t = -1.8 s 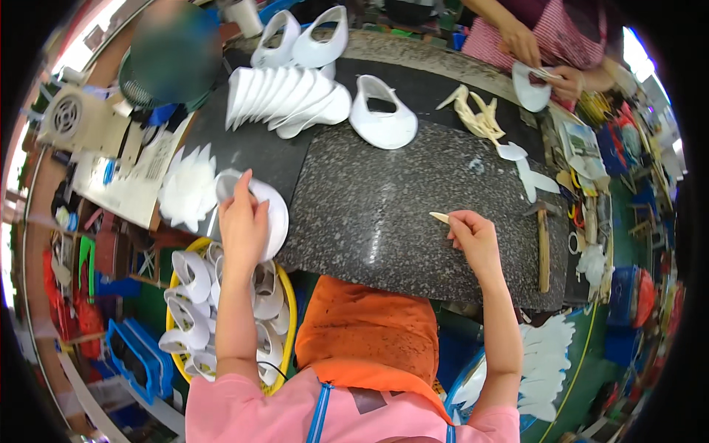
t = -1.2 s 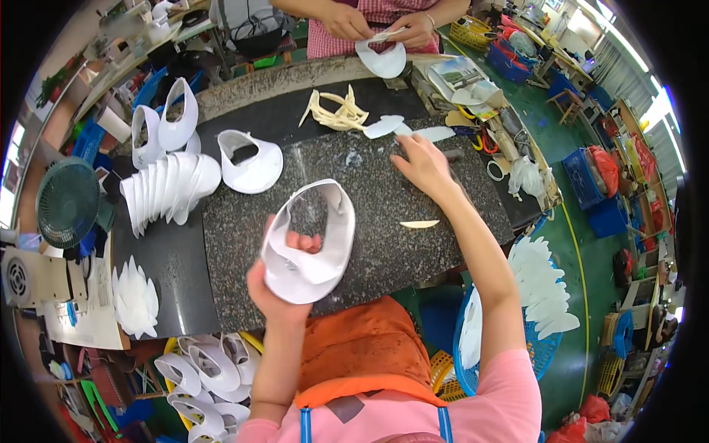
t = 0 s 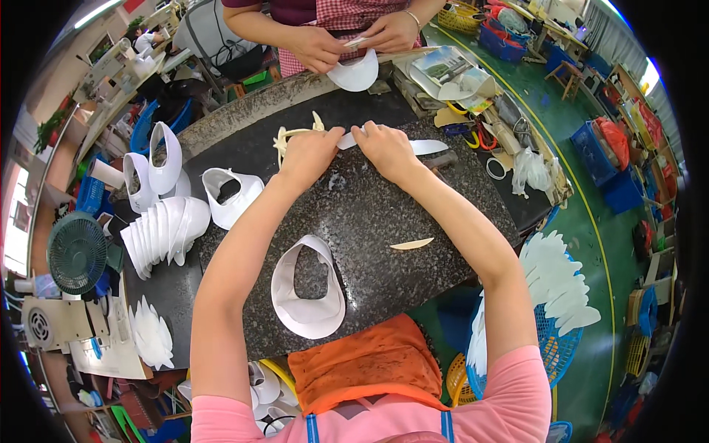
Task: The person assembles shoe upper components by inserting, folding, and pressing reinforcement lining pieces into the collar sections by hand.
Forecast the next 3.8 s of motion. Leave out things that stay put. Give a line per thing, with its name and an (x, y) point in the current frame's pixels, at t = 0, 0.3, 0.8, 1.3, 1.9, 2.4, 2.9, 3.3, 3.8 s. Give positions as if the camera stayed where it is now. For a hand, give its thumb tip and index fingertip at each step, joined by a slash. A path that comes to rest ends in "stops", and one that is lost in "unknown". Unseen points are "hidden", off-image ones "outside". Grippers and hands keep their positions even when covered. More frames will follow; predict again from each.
white oblong lining piece: (349, 140) (348, 137) (403, 110) (422, 111) (451, 176) (401, 231) (337, 212) (306, 218) (331, 308)
white oblong lining piece: hidden hidden (410, 152) (400, 142) (403, 152) stops
left hand: (332, 147)/(334, 142) (328, 144)/(323, 143) (343, 142)/(341, 138) (401, 169)/(410, 156) (423, 186)/(424, 173) (387, 248)/(393, 213) (327, 223)/(334, 195) (304, 231)/(308, 201) (321, 312)/(332, 285)
right hand: (368, 144)/(361, 131) (366, 139)/(361, 131) (403, 110)/(399, 112) (426, 109)/(420, 113) (457, 170)/(453, 156) (402, 219)/(410, 210) (499, 175)/(499, 169) (374, 352)/(364, 346) (378, 297)/(378, 285)

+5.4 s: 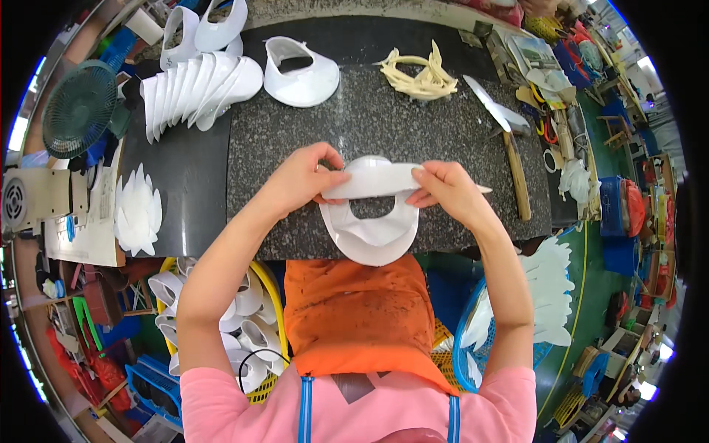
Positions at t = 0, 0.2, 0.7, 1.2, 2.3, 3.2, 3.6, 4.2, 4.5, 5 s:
white shoe upper: (371, 219) (371, 219) (370, 219) (371, 218) (380, 222) (395, 186) (365, 160) (349, 170) (352, 178) (364, 174)
left hand: (348, 173)/(341, 177) (345, 168)/(339, 176) (347, 169)/(336, 180) (347, 186)/(358, 162) (366, 206)/(369, 197) (360, 187)/(381, 173) (331, 192)/(359, 167) (333, 177)/(354, 171) (321, 171)/(336, 146) (310, 173)/(325, 145)
right hand: (413, 170)/(407, 184) (408, 165)/(408, 183) (399, 172)/(409, 181) (394, 183)/(392, 163) (396, 193)/(389, 182) (405, 110)/(407, 124) (413, 96)/(420, 93) (389, 125)/(376, 124) (371, 115)/(371, 125) (398, 164)/(392, 165)

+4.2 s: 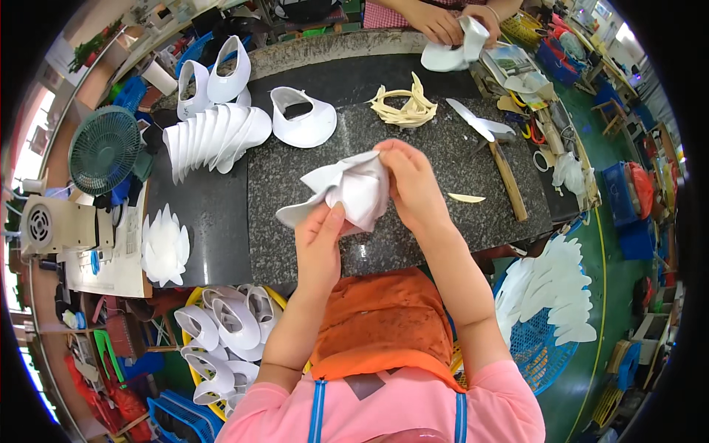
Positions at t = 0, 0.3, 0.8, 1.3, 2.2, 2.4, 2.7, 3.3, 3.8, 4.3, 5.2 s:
white shoe upper: (343, 194) (346, 200) (357, 197) (355, 187) (324, 197) (380, 202) (395, 199) (401, 203) (406, 203) (416, 202) (416, 205)
small cream tapered strip: (466, 198) (466, 198) (466, 198) (466, 198) (458, 197) (478, 204) (393, 227) hidden hidden hidden (415, 228)
left hand: (337, 206)/(355, 199) (325, 201)/(338, 180) (317, 204)/(328, 180) (355, 220)/(346, 187) (354, 243)/(353, 220) (379, 255)/(385, 236) (391, 265)/(393, 241) (393, 273)/(400, 249) (399, 269)/(401, 247) (409, 263)/(408, 246) (412, 262)/(413, 244)
right hand: (379, 156)/(369, 157) (361, 150)/(364, 158) (390, 188)/(385, 189) (384, 187)/(394, 172) (464, 204)/(468, 193) (474, 215)/(473, 211) (405, 231)/(402, 228) (407, 229)/(409, 228) (409, 232)/(410, 228) (424, 229)/(426, 222) (436, 179)/(428, 166)

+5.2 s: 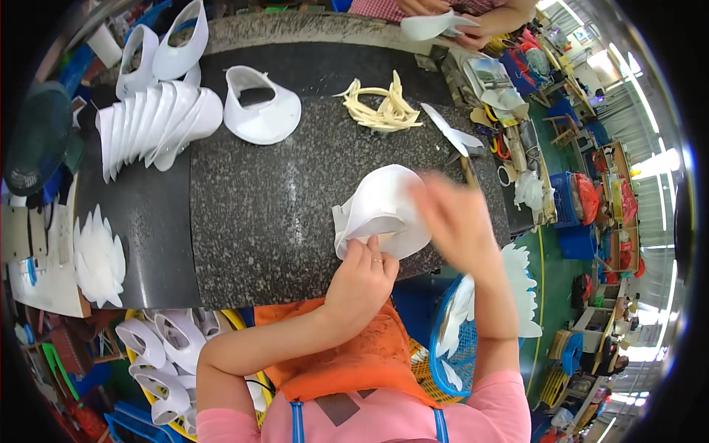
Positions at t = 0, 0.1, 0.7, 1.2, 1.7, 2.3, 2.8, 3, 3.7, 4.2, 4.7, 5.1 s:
white shoe upper: (383, 210) (389, 214) (391, 203) (390, 204) (354, 225) (366, 223) (273, 207) (332, 199) (353, 192) (365, 218) (363, 224) (357, 226)
left hand: (378, 271)/(380, 253) (376, 271)/(377, 255) (380, 268)/(382, 248) (383, 264)/(388, 241) (337, 248)/(342, 229) (349, 254)/(342, 215) (321, 259)/(306, 231) (349, 256)/(358, 235) (358, 262)/(360, 243) (357, 270)/(358, 252) (343, 290)/(353, 265) (307, 288)/(316, 268)
right hand: (419, 190)/(411, 174) (418, 147)/(410, 131) (409, 245)/(399, 225) (407, 248)/(402, 227) (393, 233)/(389, 216) (408, 210)/(407, 204) (380, 253)/(383, 234) (362, 255)/(358, 240) (364, 238)/(359, 231) (374, 256)/(363, 240) (371, 264)/(363, 247) (349, 264)/(343, 246)

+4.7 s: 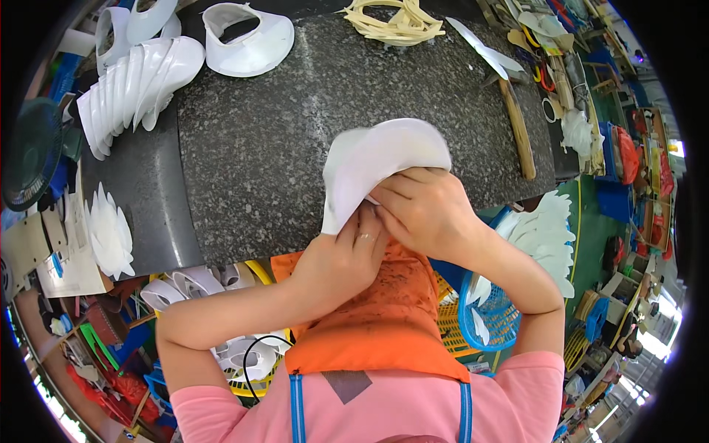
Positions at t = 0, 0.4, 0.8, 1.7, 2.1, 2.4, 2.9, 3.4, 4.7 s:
white shoe upper: (379, 164) (371, 167) (352, 173) (347, 187) (319, 193) (327, 189) (353, 165) (289, 171) (280, 194)
left hand: (358, 242)/(368, 213) (315, 242)/(325, 218) (298, 242)/(308, 220) (295, 256)/(313, 229) (281, 260)/(293, 234) (288, 256)/(296, 229) (324, 248)/(341, 221) (277, 242)/(295, 213) (286, 229)/(288, 189)
right hand: (389, 211)/(380, 192) (364, 211)/(356, 192) (353, 208)/(349, 193) (359, 225)/(348, 203) (352, 231)/(332, 205) (369, 233)/(341, 207) (356, 224)/(346, 200) (316, 195)/(308, 180) (318, 222)/(313, 213)

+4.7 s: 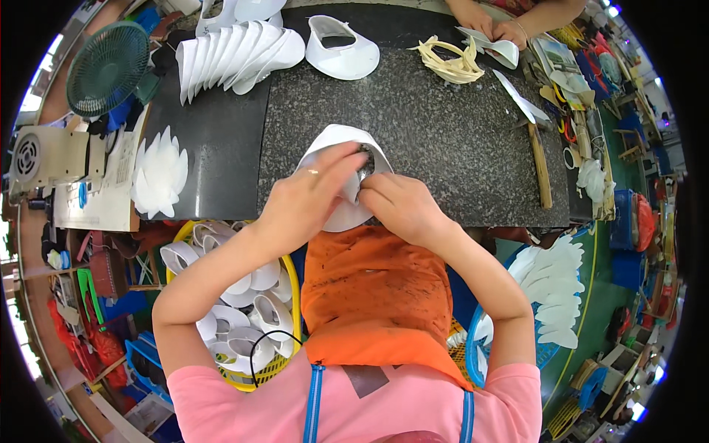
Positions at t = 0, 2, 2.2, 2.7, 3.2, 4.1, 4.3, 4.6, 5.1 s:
white shoe upper: (346, 172) (368, 165) (369, 167) (357, 163) (366, 161) (376, 163) (372, 166) (381, 166) (397, 171)
left hand: (341, 204)/(358, 164) (351, 221)/(361, 202) (340, 218)/(351, 198) (330, 218)/(342, 204) (331, 200)/(352, 190) (361, 229)/(377, 205) (357, 229)/(370, 208) (332, 206)/(351, 188) (351, 204)/(365, 188)
right hand: (369, 206)/(368, 197) (400, 205)/(390, 188) (397, 209)/(389, 191) (369, 210)/(364, 192) (384, 200)/(378, 190) (399, 202)/(392, 191) (395, 208)/(384, 196) (380, 212)/(387, 185) (394, 210)/(390, 196)

